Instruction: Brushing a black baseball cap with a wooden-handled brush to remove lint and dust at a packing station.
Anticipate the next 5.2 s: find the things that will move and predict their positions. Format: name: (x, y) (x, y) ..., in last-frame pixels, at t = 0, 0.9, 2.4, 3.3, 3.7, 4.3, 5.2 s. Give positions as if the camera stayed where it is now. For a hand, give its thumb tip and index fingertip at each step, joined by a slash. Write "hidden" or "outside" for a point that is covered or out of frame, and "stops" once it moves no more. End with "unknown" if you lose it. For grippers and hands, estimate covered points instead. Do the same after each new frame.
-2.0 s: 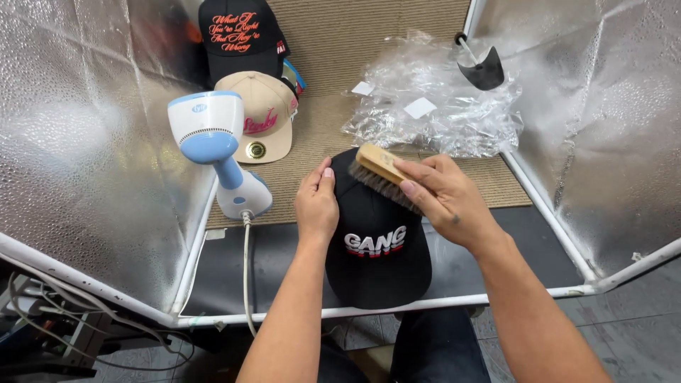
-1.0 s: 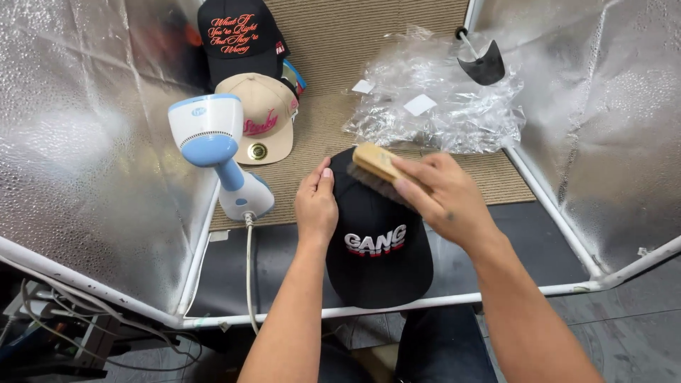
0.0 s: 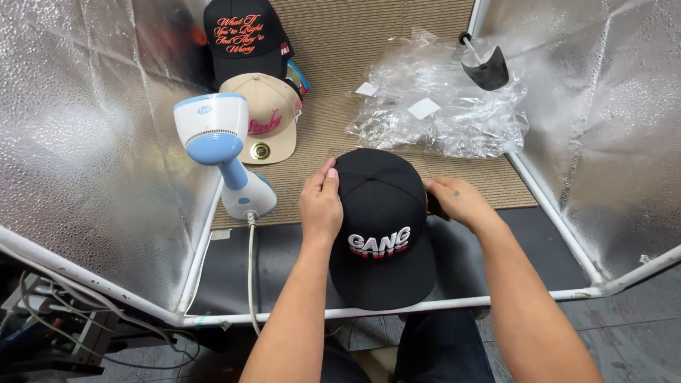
wooden-handled brush: (435, 202) (435, 190) (432, 190) (387, 289) (333, 306) (451, 253) (503, 238)
right hand: (423, 177)/(423, 182) (441, 196)/(438, 185) (441, 187)/(443, 177) (391, 313)/(391, 294) (328, 319)/(336, 311) (458, 278)/(461, 258) (505, 268)/(509, 247)

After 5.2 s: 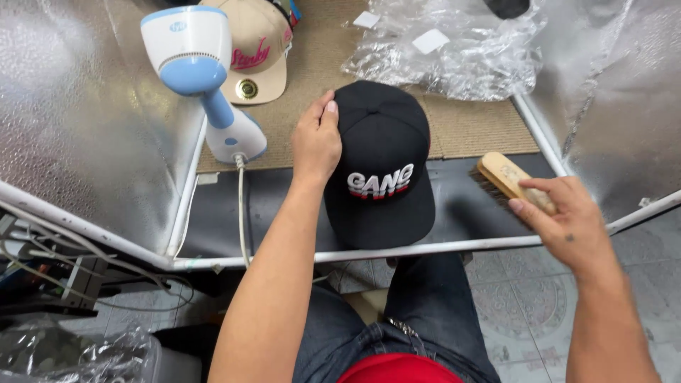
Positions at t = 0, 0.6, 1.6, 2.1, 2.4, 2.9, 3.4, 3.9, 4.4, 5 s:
wooden-handled brush: (511, 185) (337, 229) (387, 209) (390, 178) (427, 175) (386, 195) (393, 211) (411, 106) (383, 127) (428, 108)
right hand: (511, 215)/(516, 194) (331, 244)/(341, 235) (408, 210)/(398, 194) (397, 206)/(398, 174) (427, 196)/(441, 163) (406, 202)/(400, 162) (409, 218)/(405, 186) (416, 125)/(427, 94) (398, 146)/(400, 117) (445, 109)/(442, 94)

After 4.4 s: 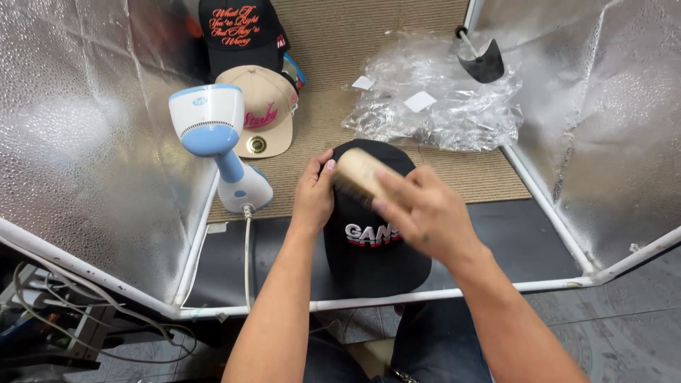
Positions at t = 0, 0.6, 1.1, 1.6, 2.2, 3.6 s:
wooden-handled brush: (372, 181) (414, 162) (382, 165) (388, 134) (365, 157) (425, 172)
right hand: (387, 198)/(387, 171) (428, 163)/(426, 149) (403, 166)/(404, 148) (397, 134)/(395, 134) (376, 156)/(378, 147) (433, 176)/(436, 164)

